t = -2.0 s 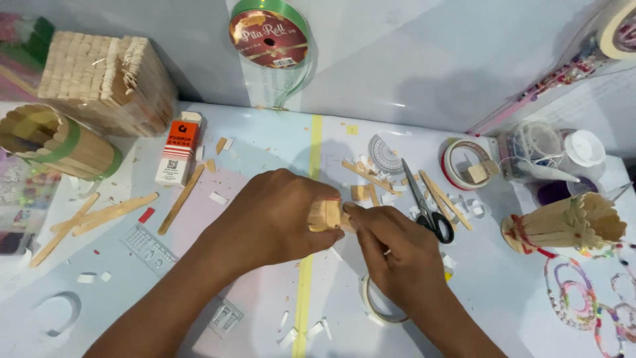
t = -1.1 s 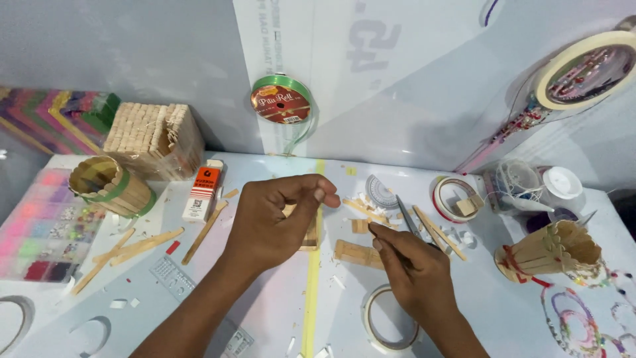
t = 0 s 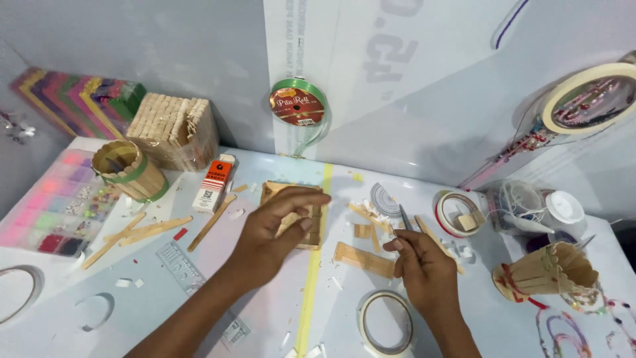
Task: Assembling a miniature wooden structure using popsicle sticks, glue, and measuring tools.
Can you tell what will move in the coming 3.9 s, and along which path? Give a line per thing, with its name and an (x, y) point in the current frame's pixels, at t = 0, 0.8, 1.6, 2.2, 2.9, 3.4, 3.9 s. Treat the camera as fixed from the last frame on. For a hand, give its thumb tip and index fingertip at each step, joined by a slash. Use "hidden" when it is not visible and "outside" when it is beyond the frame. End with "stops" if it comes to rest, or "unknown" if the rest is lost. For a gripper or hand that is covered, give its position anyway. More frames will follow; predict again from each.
popsicle stick box: (293, 214) (293, 214) (302, 218) (316, 226) (344, 254) (356, 246) (359, 245)
yellow utility knife: (405, 249) (410, 274) (406, 271) (408, 263) (401, 274) (415, 264) (414, 262)
left hand: (309, 220)/(328, 200) (306, 237)/(294, 248) (297, 209)/(307, 190) (316, 193)/(327, 161) (339, 225)/(326, 173) (235, 195)/(329, 184) (311, 236)/(325, 243)
right hand: (401, 242)/(396, 236) (408, 246)/(393, 247) (401, 245)/(386, 236) (386, 248)/(381, 247) (362, 271)/(375, 253) (389, 251)/(393, 239) (389, 249)/(392, 241)

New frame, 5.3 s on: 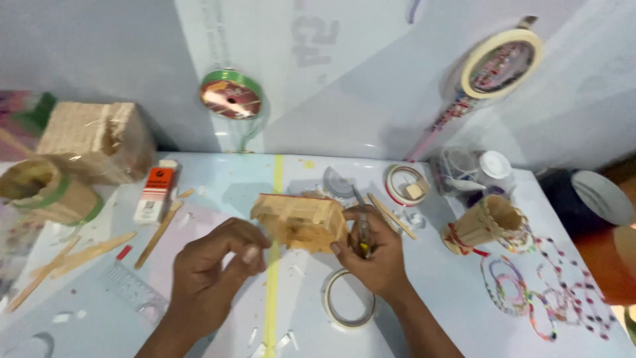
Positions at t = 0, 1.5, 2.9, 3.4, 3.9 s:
popsicle stick box: (300, 221) (294, 251) (260, 265) stops
yellow utility knife: (364, 237) (354, 225) stops
left hand: (253, 247)/(253, 272) (296, 260)/(306, 204) (270, 333)/(244, 340) unknown
right hand: (333, 242)/(342, 219) (343, 223)/(332, 222) stops

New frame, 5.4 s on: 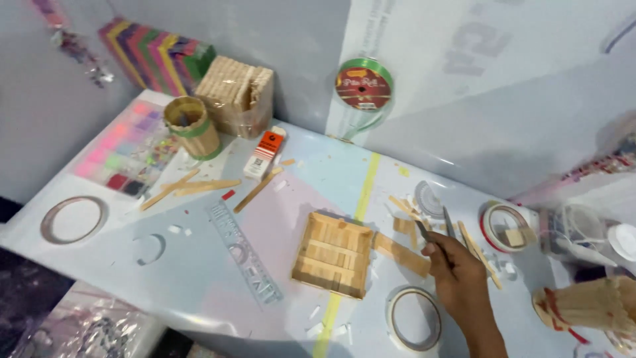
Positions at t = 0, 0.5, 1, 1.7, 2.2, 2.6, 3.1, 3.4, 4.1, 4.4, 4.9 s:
popsicle stick box: (334, 255) (334, 255) (334, 255) (343, 265) (381, 267) (380, 259) (376, 257) (381, 258) (383, 259) (356, 256) (353, 255)
yellow utility knife: (440, 252) (439, 251) (437, 251) (439, 256) (436, 267) (436, 267) (433, 269) (445, 271) (450, 284) (447, 285) (422, 320)
right hand: (432, 249)/(428, 237) (432, 248)/(425, 244) (431, 249)/(423, 243) (433, 249)/(423, 240) (399, 272)/(405, 243) (394, 274)/(407, 247) (392, 277)/(405, 249) (411, 276)/(419, 236) (432, 280)/(431, 254) (433, 282)/(422, 272) (389, 318)/(404, 286)

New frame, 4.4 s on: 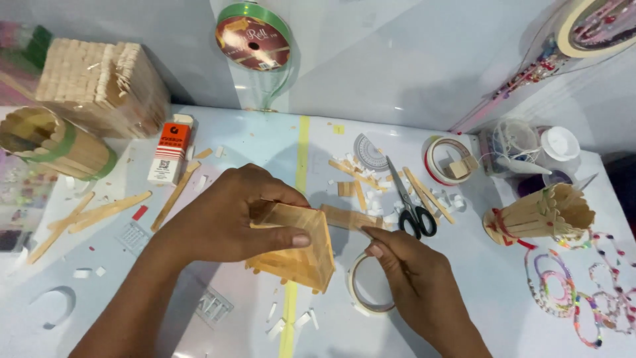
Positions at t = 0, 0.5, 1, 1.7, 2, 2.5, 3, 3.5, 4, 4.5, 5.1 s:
popsicle stick box: (291, 245) (282, 249) (293, 246) (240, 255) (215, 226) (273, 184) (265, 174) (238, 192) (243, 194) stops
yellow utility knife: (390, 249) (379, 283) (389, 271) (379, 264) (373, 258) (368, 252) (337, 243) (348, 240) (319, 248) (313, 252) (311, 256)
white tape roll: (376, 283) (373, 279) (401, 256) (402, 261) stops
left hand: (308, 238)/(310, 217) (291, 252)/(306, 199) (319, 279)/(338, 170) (297, 211)/(305, 179) (269, 243)/(273, 221) (278, 224)/(287, 176) (266, 212)/(282, 188) (269, 223)/(285, 182) (277, 225)/(288, 183) (275, 226)/(287, 189) (277, 224)/(288, 190)
right hand: (374, 251)/(364, 240) (346, 291)/(355, 253) (378, 282)/(383, 258) (368, 264)/(359, 238) (365, 255)/(356, 235) (359, 246)/(354, 230) (330, 248)/(317, 231) (340, 240)/(335, 220) (312, 242)/(308, 229) (306, 245)/(301, 228) (303, 242)/(297, 225)

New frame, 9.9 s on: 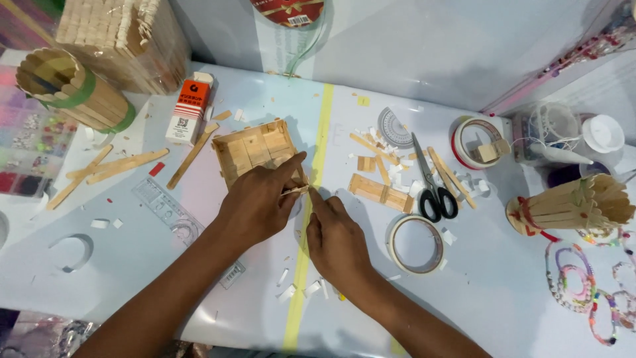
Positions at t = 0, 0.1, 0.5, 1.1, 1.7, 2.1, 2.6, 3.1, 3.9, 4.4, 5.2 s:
popsicle stick box: (256, 161) (257, 162) (257, 162) (252, 158) (262, 152) (277, 131) (275, 144) (290, 157) (266, 152) (267, 160) (267, 160)
yellow utility knife: (321, 234) (321, 235) (322, 233) (331, 232) (338, 225) (350, 195) (353, 197) (361, 206) (355, 186) (358, 187) (350, 203)
left hand: (290, 196)/(303, 158) (289, 196)/(304, 158) (289, 196)/(303, 163) (284, 195)/(294, 143) (293, 188)/(277, 124) (277, 183)/(260, 152) (290, 202)/(282, 207) (308, 201)/(266, 138) (310, 198)/(319, 168) (269, 171)/(277, 153) (303, 212)/(323, 175)
right hand: (316, 219)/(313, 192) (316, 219)/(312, 193) (315, 216)/(312, 192) (324, 213)/(320, 185) (328, 212)/(328, 175) (351, 205)/(353, 172) (354, 206)/(352, 181) (349, 210)/(347, 201) (359, 202)/(362, 162) (356, 194)/(357, 164) (331, 199)/(347, 157)

